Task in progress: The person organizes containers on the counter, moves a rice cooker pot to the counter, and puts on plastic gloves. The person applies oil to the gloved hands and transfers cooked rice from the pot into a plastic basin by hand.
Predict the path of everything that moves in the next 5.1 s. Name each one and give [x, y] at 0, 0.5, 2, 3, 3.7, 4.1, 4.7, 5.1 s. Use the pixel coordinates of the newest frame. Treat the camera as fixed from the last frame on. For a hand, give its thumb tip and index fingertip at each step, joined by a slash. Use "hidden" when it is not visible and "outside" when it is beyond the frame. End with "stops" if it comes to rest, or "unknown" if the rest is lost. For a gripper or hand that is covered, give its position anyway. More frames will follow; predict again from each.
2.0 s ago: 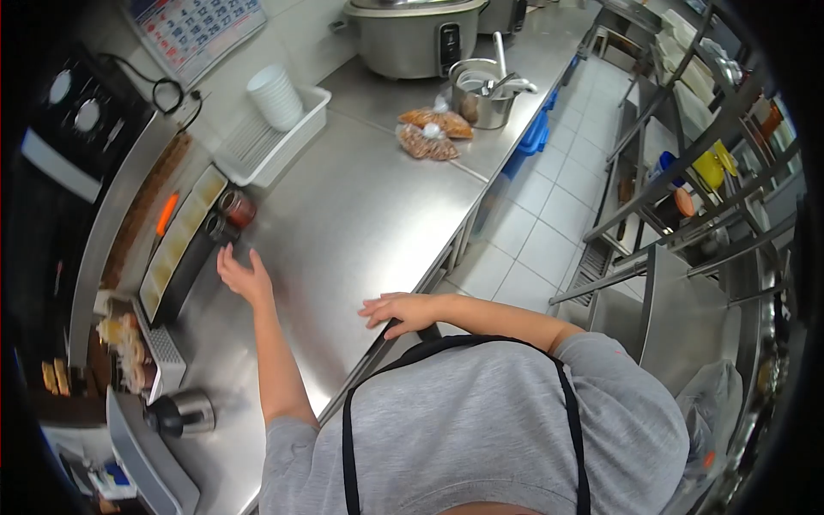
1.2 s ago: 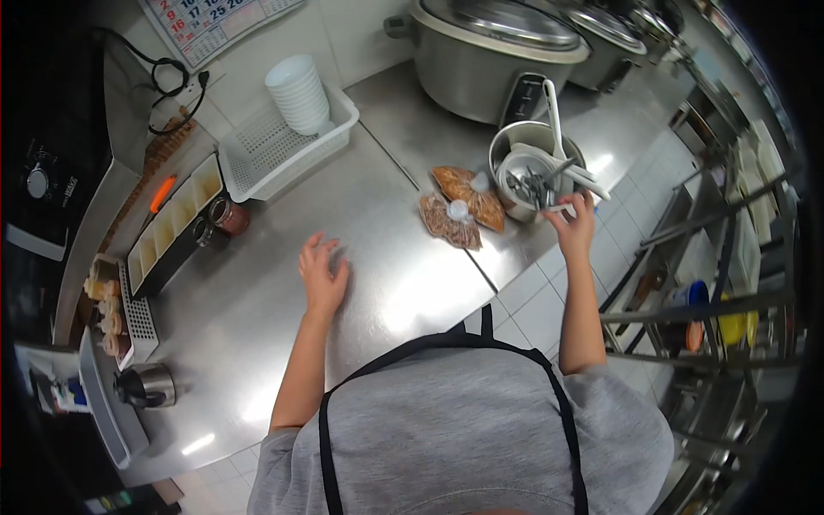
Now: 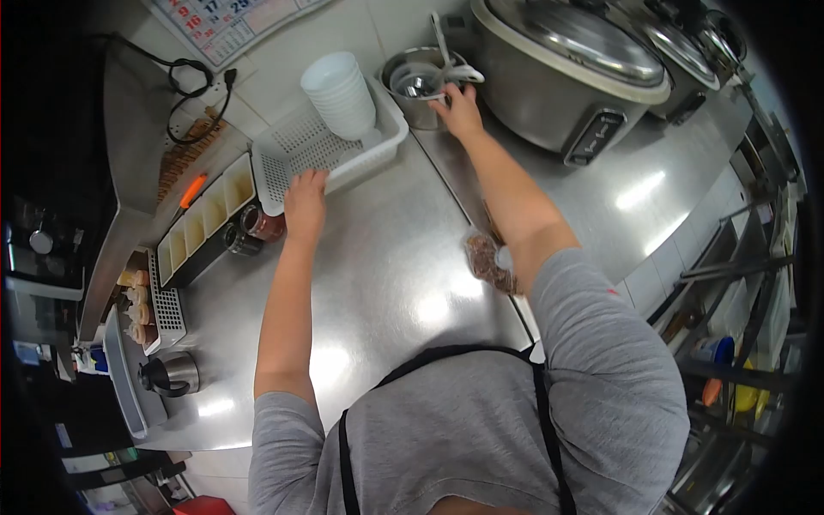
tied plastic bags of brown food: [489, 257] [512, 252] [213, 278] [213, 290] [213, 290] [213, 290] hidden hidden
steel rice cooker lid: [672, 45] [672, 45] [672, 45] [672, 45] [672, 45] [672, 45] [642, 31] [654, 3]
left hand: [321, 187]/[324, 176] [492, 297]/[503, 253] [211, 285]/[205, 285] [483, 261]/[485, 239] [625, 225]/[630, 205] [632, 208]/[630, 193] [650, 189]/[646, 178] [693, 114]/[697, 102]
right hand: [428, 105]/[441, 91] [522, 269]/[533, 225] [357, 345]/[349, 334] [576, 367]/[577, 362] [693, 288]/[690, 295] [726, 135]/[728, 136] [651, 4]/outside outside

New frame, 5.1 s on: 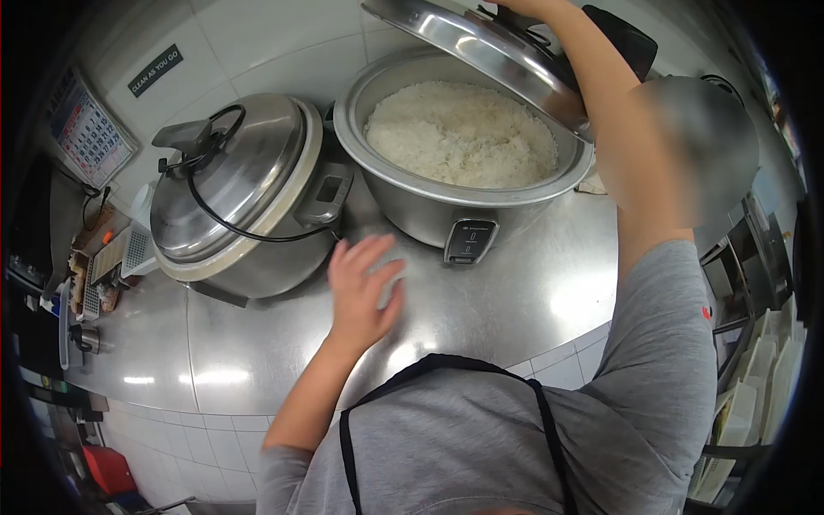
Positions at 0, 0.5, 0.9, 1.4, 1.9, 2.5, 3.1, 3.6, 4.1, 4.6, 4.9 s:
steel rice cooker lid: [483, 51] [462, 109] [461, 109] [467, 92] [462, 89] [480, 85] [495, 32] [502, 45] stops
large inner pot of cooked rice: [461, 131] [461, 131] [461, 131] [461, 131] [461, 131] [458, 161] [459, 158] stops
left hand: [397, 282]/[399, 263] [223, 140]/[215, 119] [200, 116]/[192, 111] [435, 225]/[427, 183] [440, 219]/[448, 197] [451, 229]/[453, 209] [421, 248]/[428, 225] [427, 251]/[424, 205] [148, 246]/[149, 248] [166, 268]/[177, 267] [174, 262]/[177, 267]
right hand: outside [467, 51]/[455, 31] [469, 50]/[455, 30] [467, 40]/[457, 21] [463, 37]/[456, 22] [482, 106]/[455, 77] [544, 9]/outside [538, 31]/[548, 6] [270, 231]/[267, 155] [261, 210]/[260, 137] [266, 189]/[260, 124]

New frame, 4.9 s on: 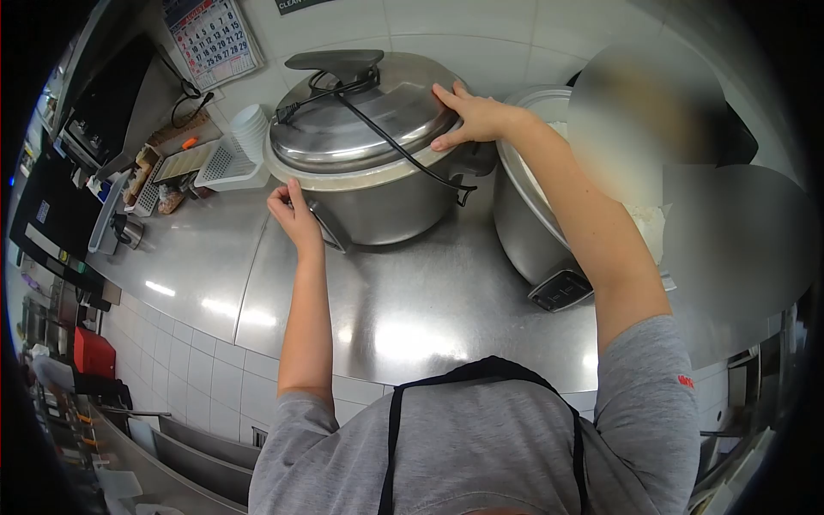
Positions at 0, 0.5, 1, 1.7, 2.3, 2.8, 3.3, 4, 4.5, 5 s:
large inner pot of cooked rice: [573, 187] [573, 187] [573, 187] [593, 190] [581, 185] [574, 199] [585, 199] [533, 249] [237, 375] [197, 322]
left hand: [292, 183]/[289, 190] [332, 195]/[293, 188] [335, 204]/[285, 199] [349, 369]/[327, 355] [509, 165]/[502, 153] [516, 141]/[513, 147] [501, 134]/[513, 133] [249, 364]/[270, 341] [112, 454]/[113, 453] [114, 382]/[120, 372]
right hand: [433, 150]/[435, 88] [502, 206]/[486, 153] [566, 262]/[574, 231] [567, 275]/[571, 230] [696, 187]/[694, 188] [676, 165]/[674, 176] [695, 161]/[689, 163] [736, 195]/[716, 182] [256, 361]/[234, 318] [199, 233]/[198, 233]

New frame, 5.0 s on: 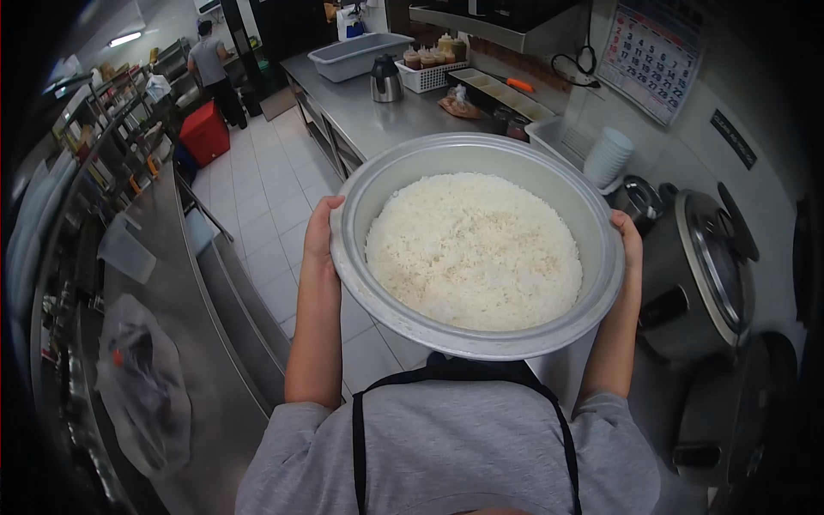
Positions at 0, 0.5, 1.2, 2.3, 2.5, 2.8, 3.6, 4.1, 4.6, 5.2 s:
large inner pot of cooked rice: [476, 247] [440, 174] [438, 166] [415, 125] stops
left hand: [338, 196]/[364, 196] [346, 128]/[363, 132] [382, 42]/[391, 49] [441, 22]/[449, 17] [448, 21]/[456, 17] [441, 20]/[448, 16] [462, 71]/[461, 77] [448, 77]/[456, 82] [444, 77]/[451, 79] [443, 82]/[446, 80]
right hand: [614, 212]/[603, 207] [543, 161]/[540, 163] [523, 172]/[525, 176] [435, 157]/[443, 162] [436, 157]/[442, 161] [437, 160]/[443, 164] [422, 76]/[448, 73] [452, 93]/[456, 97] [461, 87]/[466, 92] [434, 80]/[441, 76]

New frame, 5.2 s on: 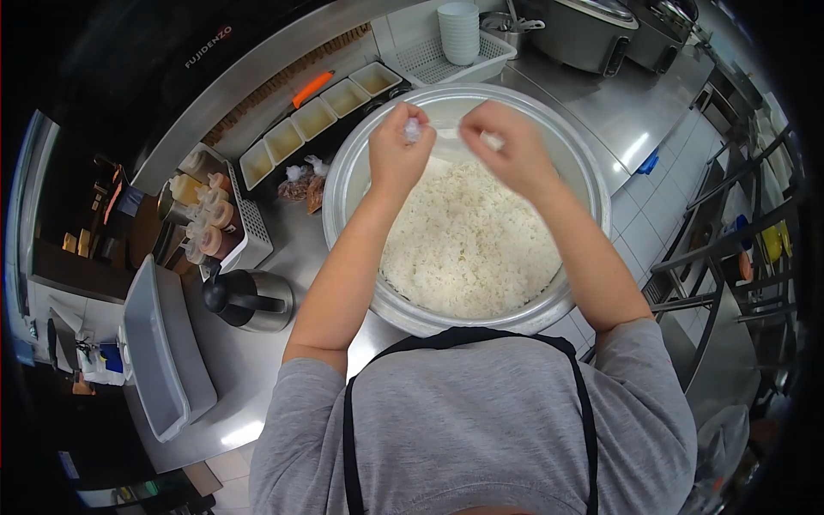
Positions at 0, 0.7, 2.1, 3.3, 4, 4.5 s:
left hand: [429, 129]/[421, 123] [518, 183]/[521, 174] [425, 123]/[424, 112] [446, 119]/[436, 111] [458, 137]/[457, 137] [377, 99]/[403, 99]
right hand: [467, 129]/[475, 111] [542, 79]/[505, 67] [508, 105]/[512, 100] [478, 121]/[488, 127] [470, 141]/[468, 132] [454, 166]/[454, 158]

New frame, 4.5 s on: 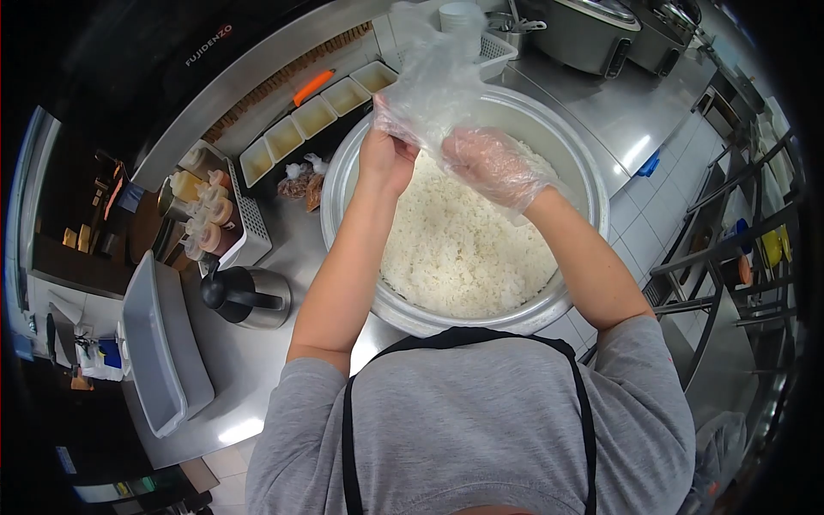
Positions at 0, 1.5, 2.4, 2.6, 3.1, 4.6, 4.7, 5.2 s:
oil squeeze bottle: hidden hidden [182, 249] [182, 249] [182, 226] [135, 324] [149, 328] [148, 321]
left hand: [376, 98]/[402, 98] [343, 105]/[384, 92] [304, 258]/[302, 237] [281, 265]/[280, 248] [219, 350]/[225, 357] [138, 354]/[143, 304] [141, 357]/[144, 306] [143, 361]/[147, 311]
right hand: [452, 165]/[452, 157] [405, 217]/[394, 208] [210, 153]/[250, 106] [189, 195]/[190, 155] [172, 216]/[171, 214] [148, 336]/[137, 318] [167, 330]/[151, 320] [165, 325]/[147, 313]

